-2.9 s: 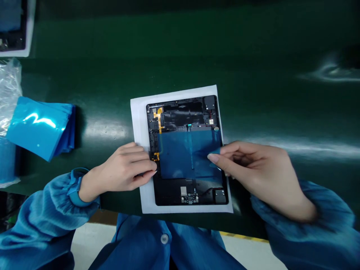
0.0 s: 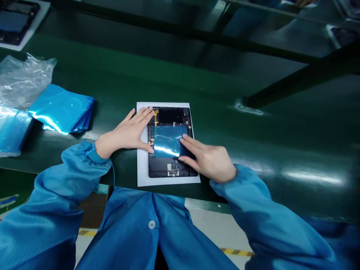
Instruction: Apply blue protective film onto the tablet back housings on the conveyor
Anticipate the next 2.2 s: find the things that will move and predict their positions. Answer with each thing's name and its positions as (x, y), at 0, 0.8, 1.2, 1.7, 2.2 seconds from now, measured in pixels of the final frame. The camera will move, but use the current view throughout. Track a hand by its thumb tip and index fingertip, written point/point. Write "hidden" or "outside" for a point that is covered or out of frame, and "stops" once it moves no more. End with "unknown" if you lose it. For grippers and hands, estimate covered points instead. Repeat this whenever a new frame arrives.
black tablet back housing on white liner: (171, 142) (170, 142) (170, 144) (163, 118) (183, 60)
blue protective film: (170, 141) (170, 141) (169, 142) (163, 117) (184, 57)
left hand: (155, 152)/(154, 111) (163, 113)/(160, 100) (164, 107)/(161, 107) (145, 64)/(144, 66) (156, 107)/(156, 102)
right hand: (182, 157)/(181, 141) (194, 132)/(190, 127) (189, 137)/(188, 126) (188, 135)/(184, 139) (199, 60)/(202, 62)

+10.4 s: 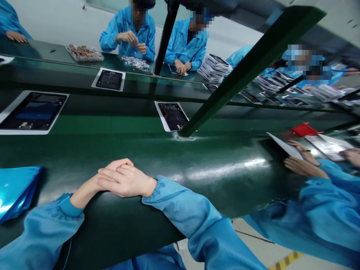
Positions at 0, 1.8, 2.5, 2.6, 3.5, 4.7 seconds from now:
black tablet back housing on white liner: (174, 116) (174, 116) (174, 116) (152, 117) hidden (140, 180)
left hand: (128, 173)/(131, 170) (129, 173)/(131, 169) (133, 171)/(133, 165) (134, 174)/(133, 170) (129, 181)/(127, 178) (37, 244)/(32, 254)
right hand: (107, 181)/(95, 180) (108, 182)/(96, 180) (145, 133)/(142, 128) (163, 120)/(164, 116) unknown

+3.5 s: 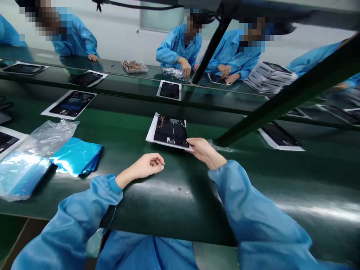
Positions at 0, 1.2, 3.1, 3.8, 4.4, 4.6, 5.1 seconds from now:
blue protective film: hidden (119, 190) (113, 186) (129, 212) (171, 168) (174, 168) (171, 175)
left hand: (164, 170)/(162, 167) (108, 186)/(104, 193) (100, 189)/(96, 201) unknown

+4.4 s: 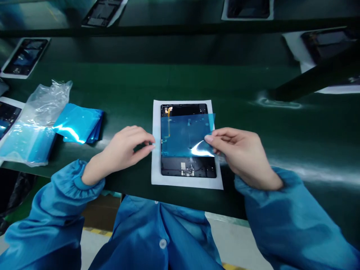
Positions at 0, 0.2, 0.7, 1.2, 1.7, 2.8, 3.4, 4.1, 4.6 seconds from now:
black tablet back housing on white liner: (187, 140) (189, 139) (180, 138) stops
blue protective film: (187, 136) (192, 136) (187, 143) stops
left hand: (154, 145)/(154, 143) (165, 157)/(164, 152) (159, 163)/(156, 154) stops
right hand: (200, 139)/(207, 140) (203, 136)/(210, 139) (198, 141)/(204, 147) stops

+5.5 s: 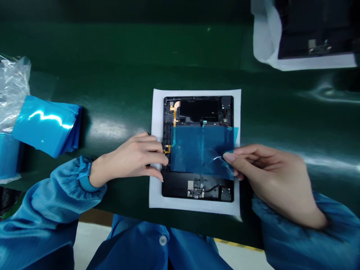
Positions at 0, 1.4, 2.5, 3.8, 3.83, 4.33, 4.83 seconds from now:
blue protective film: (202, 151) (205, 147) (207, 147) (201, 143) (200, 144) (195, 144) (192, 148)
left hand: (166, 181)/(163, 165) (164, 171)/(161, 165) (196, 153)/(210, 139) (172, 161)/(177, 107) (172, 161)/(176, 107) (214, 77)/(200, 81) (188, 69)/(177, 80)
right hand: (220, 155)/(226, 158) (227, 154)/(227, 152) (231, 152)/(225, 143) (225, 160)/(215, 145) (224, 165)/(213, 151) (238, 154)/(238, 133) (228, 150)/(228, 147)

